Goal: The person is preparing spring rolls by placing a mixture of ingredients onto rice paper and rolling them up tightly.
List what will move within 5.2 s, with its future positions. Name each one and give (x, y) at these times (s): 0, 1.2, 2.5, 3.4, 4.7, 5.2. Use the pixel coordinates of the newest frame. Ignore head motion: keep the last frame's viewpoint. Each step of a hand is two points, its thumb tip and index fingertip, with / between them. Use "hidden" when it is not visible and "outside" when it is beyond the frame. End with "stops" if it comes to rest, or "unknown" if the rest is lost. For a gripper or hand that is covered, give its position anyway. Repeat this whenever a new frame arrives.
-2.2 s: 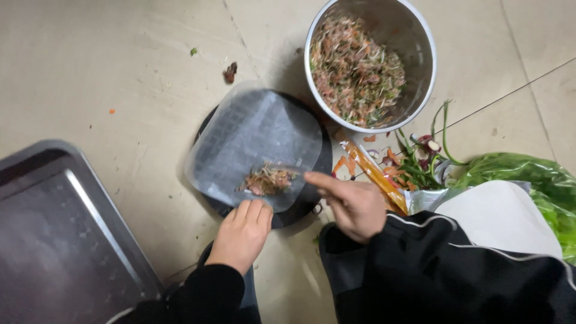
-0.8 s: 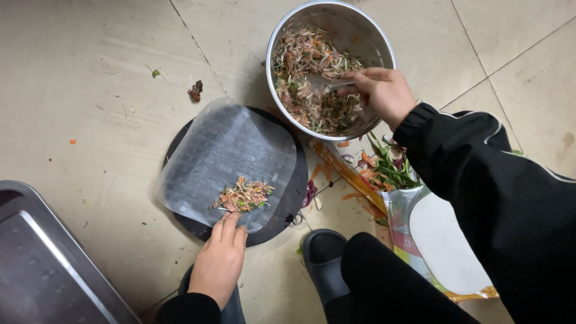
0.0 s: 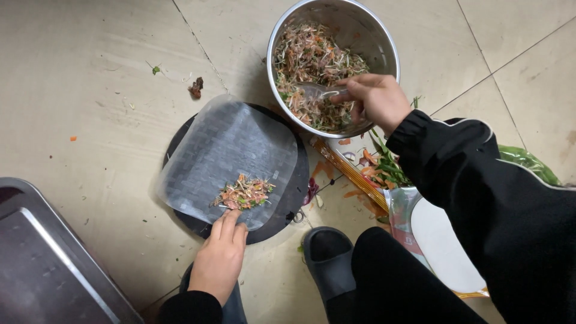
metal spoon: (331, 91) (341, 87) (322, 89) (344, 90) (350, 85) (350, 106)
left hand: (242, 239)/(242, 226) (244, 237)/(242, 226) (232, 234)/(234, 228) (233, 237)/(235, 228) (239, 230)/(238, 222) (238, 232)/(237, 224)
right hand: (355, 84)/(342, 83) (360, 87)/(348, 84) (333, 90)/(329, 89) (361, 96)/(350, 93) (373, 98)/(362, 89) (373, 102)/(358, 104)

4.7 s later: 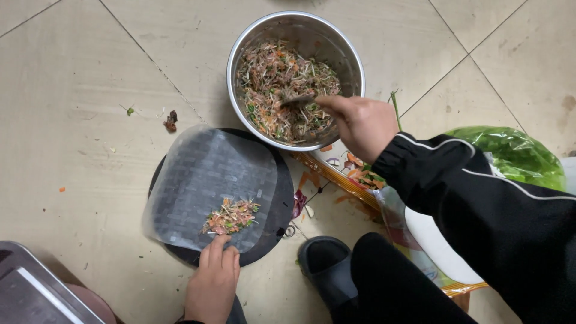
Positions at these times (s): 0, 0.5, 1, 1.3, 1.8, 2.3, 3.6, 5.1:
metal spoon: (308, 100) (316, 117) (312, 109) (305, 115) (234, 225) (305, 121) (311, 143) (311, 143)
left hand: (233, 257)/(230, 250) (232, 259)/(229, 251) (234, 260)/(232, 252) (237, 260)/(233, 248) (242, 258)/(237, 250) (240, 250)/(207, 220) (227, 245)/(210, 218) (220, 243)/(219, 241)
right hand: (332, 108)/(321, 101) (337, 109)/(325, 113) (344, 101)/(329, 100) (348, 108)/(328, 105) (272, 227)/(248, 216) (341, 128)/(325, 124) (257, 229)/(242, 191) (274, 208)/(258, 205)

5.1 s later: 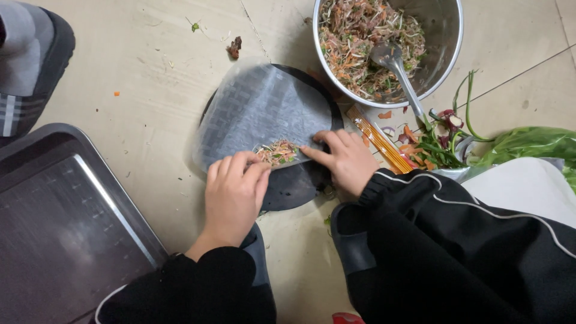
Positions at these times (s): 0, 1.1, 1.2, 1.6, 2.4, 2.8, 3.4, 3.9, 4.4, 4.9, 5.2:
rice paper spring roll wrapper: (264, 126) (260, 120) (260, 120) (262, 115) (261, 118) (259, 118) (257, 114) (258, 114) (261, 113) (257, 113) (251, 111)
left hand: (267, 169)/(266, 167) (264, 156)/(258, 133) (265, 158)/(256, 133) (265, 167)/(256, 138) (266, 173)/(259, 152) (266, 172)/(258, 150) (261, 150)/(255, 145) (270, 153)/(274, 136) (285, 171)/(292, 130) (283, 166)/(292, 131) (283, 165)/(293, 131)
right hand: (320, 154)/(305, 148) (273, 154)/(266, 128) (272, 155)/(264, 127) (266, 159)/(262, 134) (270, 169)/(272, 150) (272, 169)/(270, 145) (270, 148)/(276, 141) (307, 157)/(304, 149) (315, 136)/(310, 149) (307, 142)/(307, 146) (301, 145)/(307, 141)

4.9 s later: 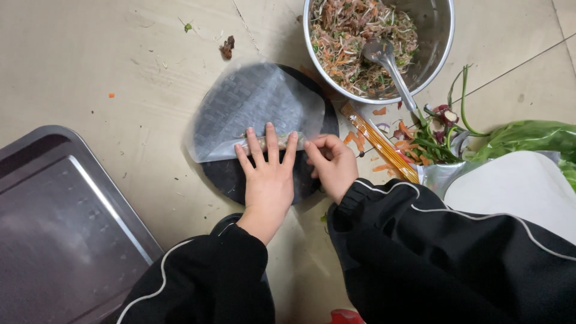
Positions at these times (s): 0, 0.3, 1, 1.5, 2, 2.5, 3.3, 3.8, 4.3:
rice paper spring roll wrapper: (258, 115) (253, 114) (251, 111) (246, 109) (251, 114) (255, 110) (261, 113) stops
left hand: (284, 169)/(294, 133) (285, 167)/(295, 133) (270, 179)/(271, 135) (253, 178)/(244, 128) (215, 155)/(220, 163) (234, 152)/(230, 158) (254, 159)/(252, 138) (257, 166)/(267, 145) (259, 167)/(272, 145)
right hand: (308, 144)/(308, 148) (302, 147)/(308, 143) (286, 161)/(304, 124) (276, 177)/(274, 142) (247, 185)/(243, 143) (244, 183)/(245, 138) (279, 176)/(280, 138) (281, 180)/(281, 142) (278, 179)/(276, 147)

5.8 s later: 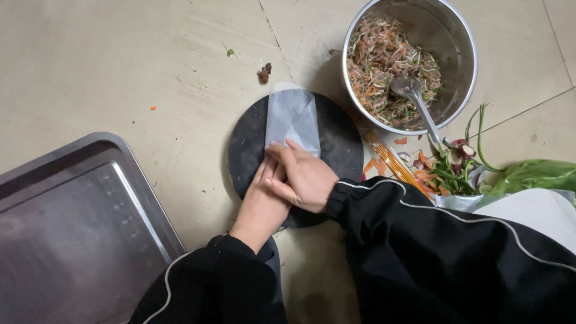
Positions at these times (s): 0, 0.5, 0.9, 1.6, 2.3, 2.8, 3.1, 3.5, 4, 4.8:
rice paper spring roll wrapper: (292, 126) (289, 112) (288, 135) (291, 140) (287, 133) (285, 134) (284, 134) (297, 155) stops
left hand: (297, 185)/(298, 170) (296, 190)/(297, 167) (288, 179)/(298, 165) (284, 165)/(290, 156) (276, 154)/(266, 145) (269, 160)/(266, 142) (266, 158)/(266, 143) (273, 168)/(274, 162) (276, 151)/(276, 146) (278, 159)/(280, 145)
right hand: (269, 183)/(271, 146) (241, 151)/(256, 101) (301, 179)/(297, 159) (306, 164)/(308, 158) (308, 150)/(306, 144) (310, 157)/(304, 141) (307, 155)/(303, 139) (318, 173)/(313, 164) (320, 158)/(324, 155) (320, 165)/(318, 150)

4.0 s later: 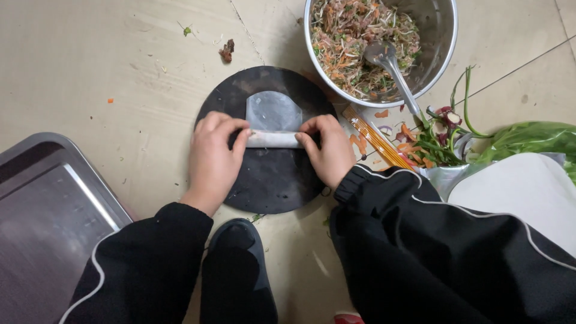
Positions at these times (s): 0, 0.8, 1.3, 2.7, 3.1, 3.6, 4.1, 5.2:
rice paper spring roll wrapper: (274, 133) (272, 132) (271, 122) (274, 113) outside outside outside hidden
left hand: (247, 133)/(248, 128) (251, 141)/(252, 126) (245, 121)/(241, 110) (263, 127)/(262, 112) outside outside outside (280, 218)/(280, 221)
right hand: (298, 137)/(302, 133) (297, 145)/(294, 129) (300, 129)/(294, 115) (315, 122)/(315, 113) (308, 165)/(314, 134) (309, 165)/(313, 133) (308, 165)/(312, 134) (426, 198)/(433, 190)

